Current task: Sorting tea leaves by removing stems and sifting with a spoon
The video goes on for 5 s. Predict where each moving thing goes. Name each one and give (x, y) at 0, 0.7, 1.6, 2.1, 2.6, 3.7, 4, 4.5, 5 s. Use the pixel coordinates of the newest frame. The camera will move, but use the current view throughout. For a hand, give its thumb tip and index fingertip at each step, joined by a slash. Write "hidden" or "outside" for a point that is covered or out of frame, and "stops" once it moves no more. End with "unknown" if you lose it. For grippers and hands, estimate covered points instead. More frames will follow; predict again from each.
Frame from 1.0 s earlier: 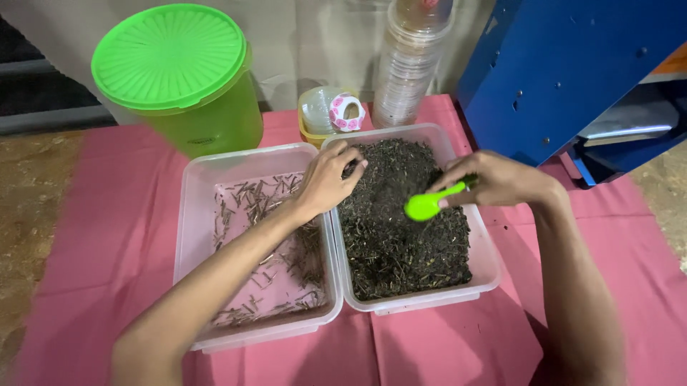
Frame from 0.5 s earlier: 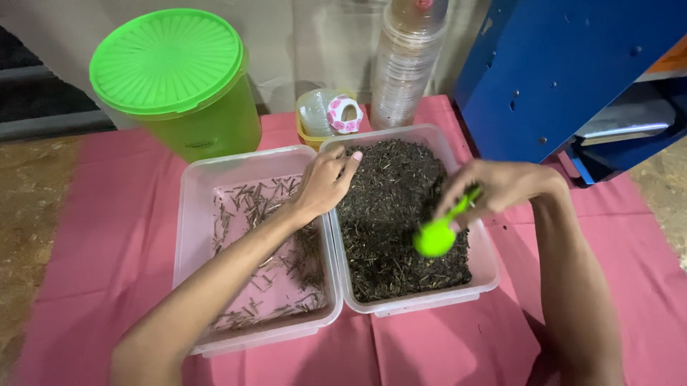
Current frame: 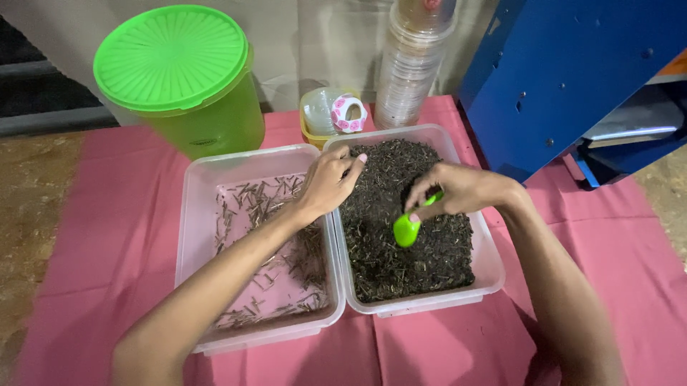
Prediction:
green plastic spoon: (413, 220) (382, 239) (399, 170) (431, 144) (446, 166) (436, 143) (442, 158) (446, 165) (480, 241)
left hand: (364, 159)/(344, 180) (340, 138)/(336, 177) (366, 175)/(385, 159) (369, 184)/(357, 185) (369, 180)/(354, 189) (364, 182)/(368, 178) (365, 181)/(371, 178) (364, 183)/(369, 182) (365, 177)/(372, 171)
right hand: (416, 222)/(403, 215) (396, 245)/(388, 239) (398, 174)/(391, 157) (449, 157)/(441, 142) (451, 158)/(438, 132) (446, 153)/(437, 143) (436, 163)/(439, 164) (446, 158)/(449, 158) (468, 226)/(463, 232)

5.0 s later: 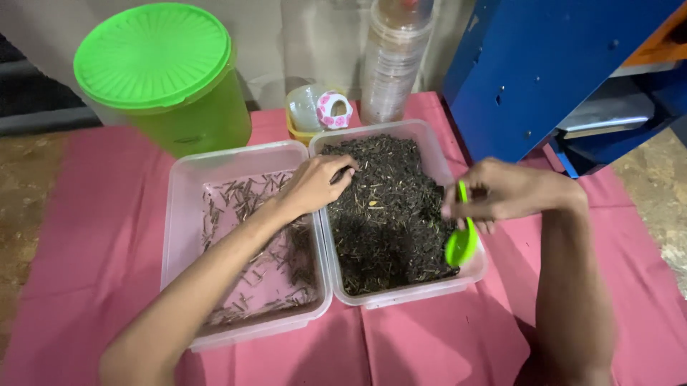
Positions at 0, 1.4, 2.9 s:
green plastic spoon: (462, 232) (411, 171) (427, 163)
left hand: (351, 173)/(358, 166) (352, 172)/(354, 173) (351, 170)/(343, 179)
right hand: (450, 217)/(446, 223) (410, 166)/(409, 165) (425, 173)/(432, 185)

